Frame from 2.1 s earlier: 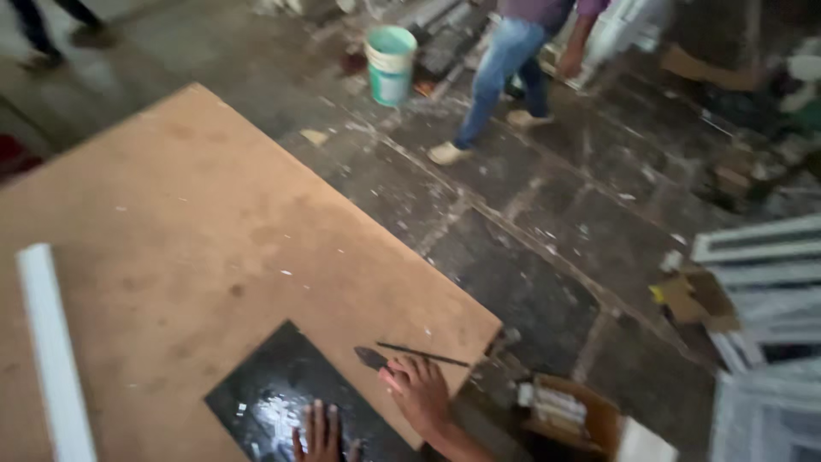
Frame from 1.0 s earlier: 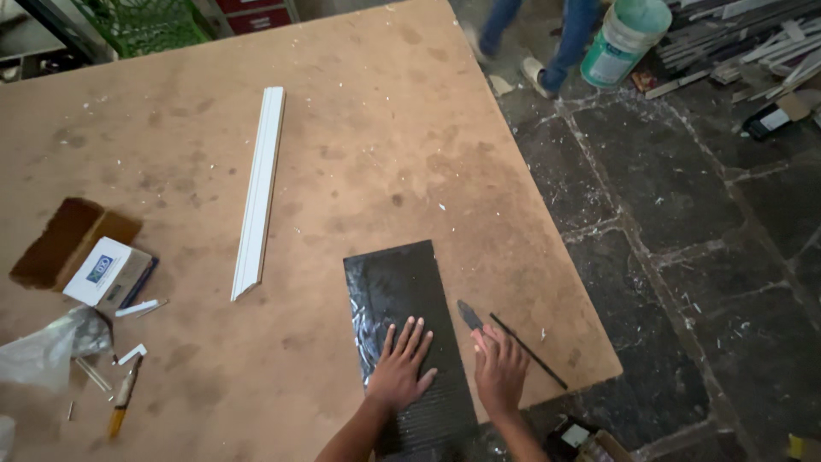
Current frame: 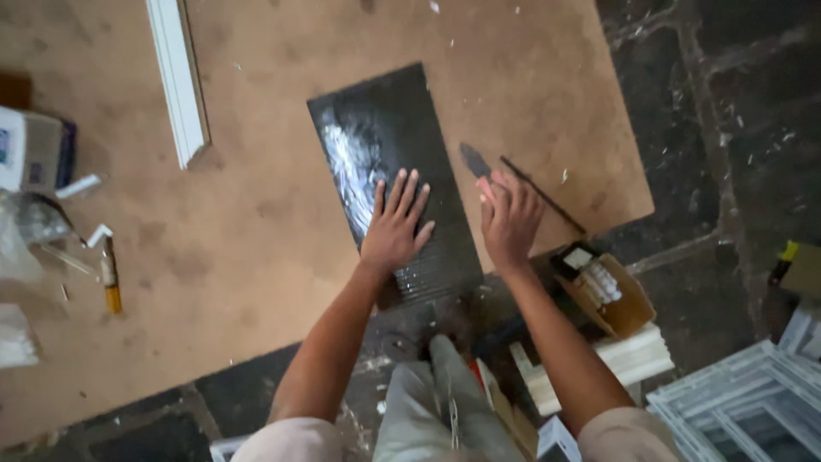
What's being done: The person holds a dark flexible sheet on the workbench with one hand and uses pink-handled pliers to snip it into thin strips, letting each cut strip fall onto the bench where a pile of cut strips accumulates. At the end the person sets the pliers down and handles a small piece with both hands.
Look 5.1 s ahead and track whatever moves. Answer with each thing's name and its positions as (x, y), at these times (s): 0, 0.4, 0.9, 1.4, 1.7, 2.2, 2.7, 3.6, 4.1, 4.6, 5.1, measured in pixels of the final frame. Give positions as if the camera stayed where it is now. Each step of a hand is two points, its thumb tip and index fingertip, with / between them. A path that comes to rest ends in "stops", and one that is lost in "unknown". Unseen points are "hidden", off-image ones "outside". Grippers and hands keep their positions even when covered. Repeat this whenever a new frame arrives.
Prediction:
pink-handled pliers: (484, 181) (482, 179) (494, 168) (497, 168) stops
dark glossy scored sheet: (394, 186) (393, 180) (414, 179) (416, 181) (415, 182) (416, 181) (417, 182) (420, 179) (417, 181) (419, 188) (419, 178)
left hand: (432, 226)/(424, 185) (429, 219)/(423, 182) (445, 215)/(433, 168) (445, 218)/(434, 169) (447, 221)/(436, 171) (441, 218)/(436, 173) (449, 222)/(437, 173) (444, 219)/(437, 173) (446, 174)/(433, 133) outside (417, 187)/(394, 149)
right hand: (484, 197)/(495, 181) (482, 198)/(492, 181) (496, 186)/(507, 165) (497, 184)/(510, 164) stops

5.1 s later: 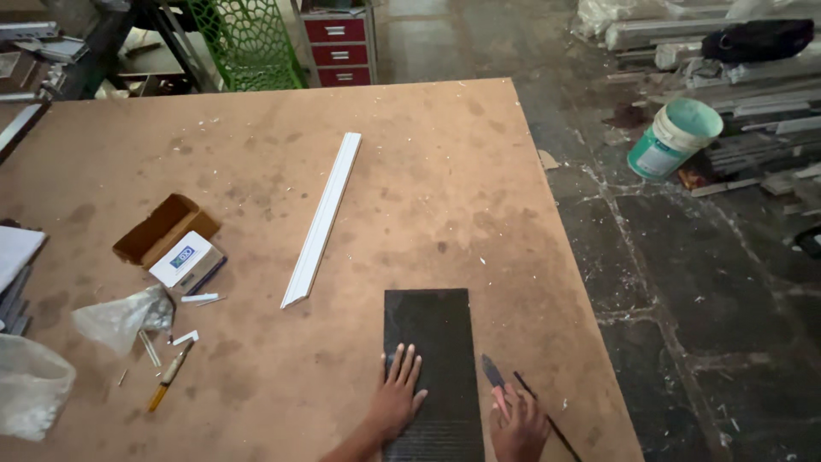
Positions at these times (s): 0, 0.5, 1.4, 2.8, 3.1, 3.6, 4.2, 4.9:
pink-handled pliers: (498, 390) (498, 389) (497, 387) outside outside outside outside outside
dark glossy scored sheet: (431, 379) (432, 372) (431, 383) (427, 415) (426, 412) (426, 412) (426, 406) (424, 384)
left hand: (428, 386)/(418, 350) (427, 392)/(416, 357) (424, 391)/(416, 359) (412, 402)/(408, 372) stops
right hand: (496, 400)/(507, 384) (497, 394)/(508, 379) (496, 398)/(510, 383) outside outside outside outside outside

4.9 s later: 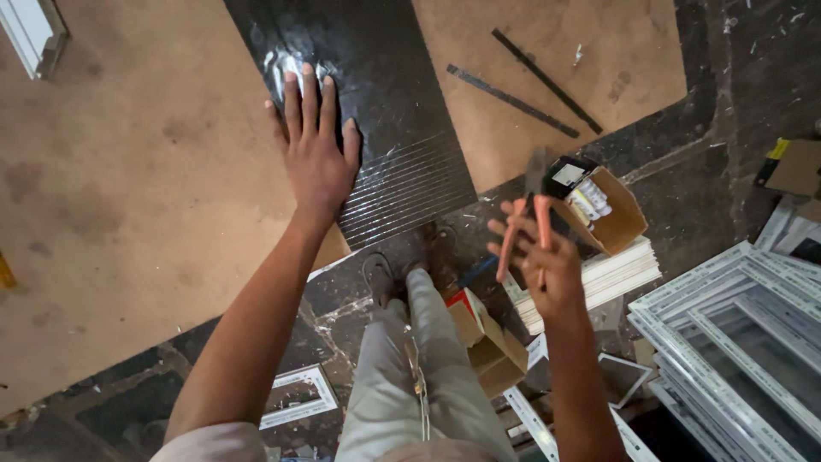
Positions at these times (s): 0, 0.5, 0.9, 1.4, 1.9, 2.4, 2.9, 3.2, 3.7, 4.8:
pink-handled pliers: (532, 208) (480, 259) (468, 259) (463, 263) (474, 252) (477, 248) (474, 247) (475, 253) stops
dark glossy scored sheet: (357, 90) (364, 106) (361, 104) (363, 115) (355, 111) (351, 94) (352, 93) (349, 96) (358, 119) (359, 114)
right hand: (528, 253)/(516, 216) (483, 307)/(467, 280) (471, 304)/(454, 279) (467, 310)/(449, 283) (476, 293)/(464, 261) (480, 288)/(466, 265) (475, 287)/(469, 263) (477, 288)/(468, 266) (480, 299)/(465, 265) (477, 292)/(464, 264)

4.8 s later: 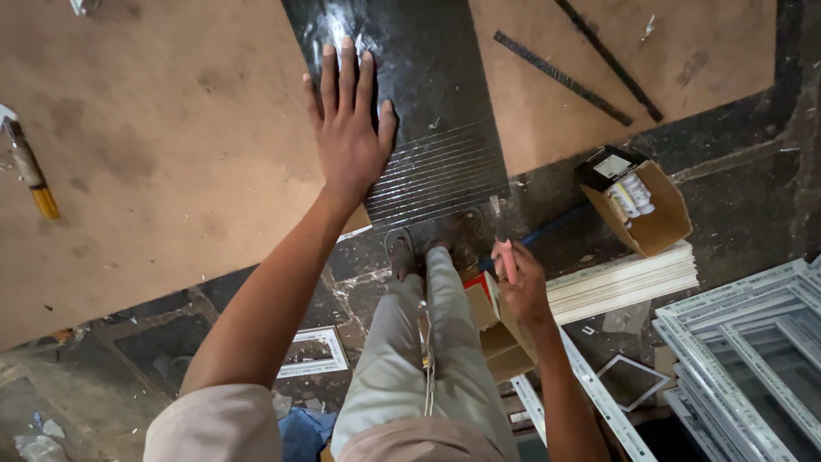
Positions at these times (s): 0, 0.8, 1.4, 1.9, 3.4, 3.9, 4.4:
pink-handled pliers: (504, 243) (542, 241) (509, 275) (529, 227) (408, 271) (413, 269) (415, 267)
dark glossy scored sheet: (400, 81) (399, 76) (410, 93) (412, 93) hidden hidden (432, 128)
right hand: (501, 281)/(491, 250) (519, 277)/(531, 274) (493, 308)/(499, 301) (521, 272)/(518, 254) (408, 315)/(396, 283) (415, 311)/(403, 275) (416, 302)/(404, 279)

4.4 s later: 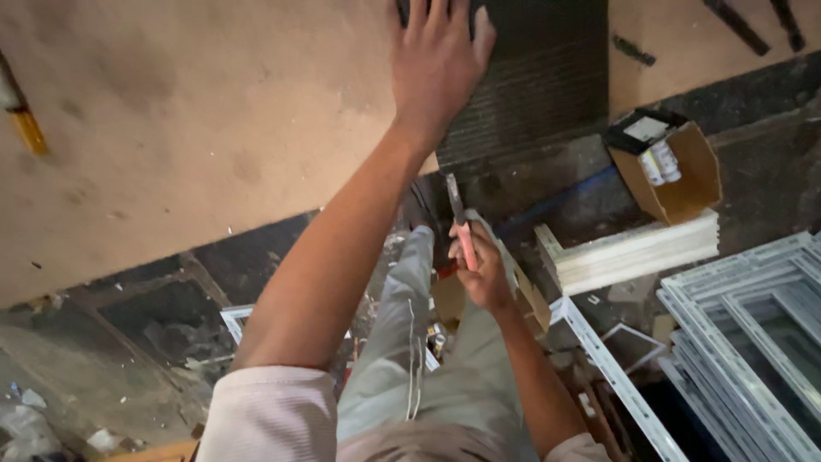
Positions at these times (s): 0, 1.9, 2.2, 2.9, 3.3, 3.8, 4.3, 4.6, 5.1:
pink-handled pliers: (462, 225) (474, 226) (470, 224) (607, 145) (556, 176) (480, 227) (473, 221) (469, 221) (474, 225)
dark glossy scored sheet: (520, 51) (523, 65) (521, 58) (493, 37) (489, 29) (509, 49) (515, 48) (516, 50) (507, 39)
thin dark strip: hidden hidden hidden (716, 55) outside stops
left hand: (483, 11)/outside (483, 35)/(467, 33) (474, 29)/(453, 15) (460, 34)/outside (455, 41)/outside (470, 35)/(441, 0) (473, 29)/(450, 6) (471, 28)/(448, 5) (469, 34)/outside
right hand: (462, 263)/(451, 237) (474, 267)/(462, 251) (469, 265)/(457, 239) (574, 215)/(571, 169) (544, 252)/(528, 200) (491, 280)/(472, 233) (480, 275)/(460, 231) (473, 269)/(456, 236) (479, 270)/(464, 239)

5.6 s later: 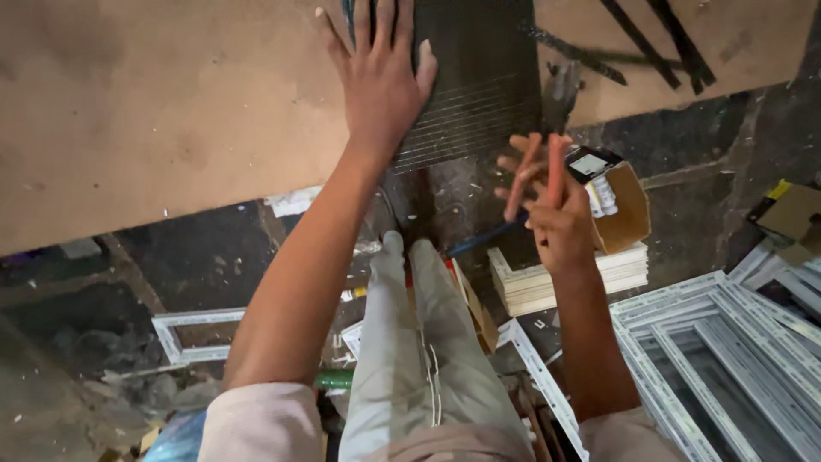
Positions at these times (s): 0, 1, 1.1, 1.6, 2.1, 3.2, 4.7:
pink-handled pliers: (549, 144) (435, 240) (427, 236) (416, 229) (412, 229) (526, 183) (416, 232)
dark glossy scored sheet: (455, 58) (436, 25) (432, 42) (446, 60) (447, 65) (439, 37) (449, 85)
thin dark strip: (626, 59) (629, 28) stops
left hand: (427, 45)/outside (419, 60)/outside (417, 67)/outside (417, 70)/(396, 2) (413, 72)/(392, 10) (419, 72)/outside (423, 81)/(394, 36)
right hand: (536, 220)/(529, 179) (442, 294)/(426, 268) (434, 290)/(419, 272) (418, 281)/(402, 258) (414, 281)/(398, 246) (498, 235)/(497, 191) (415, 280)/(401, 242)

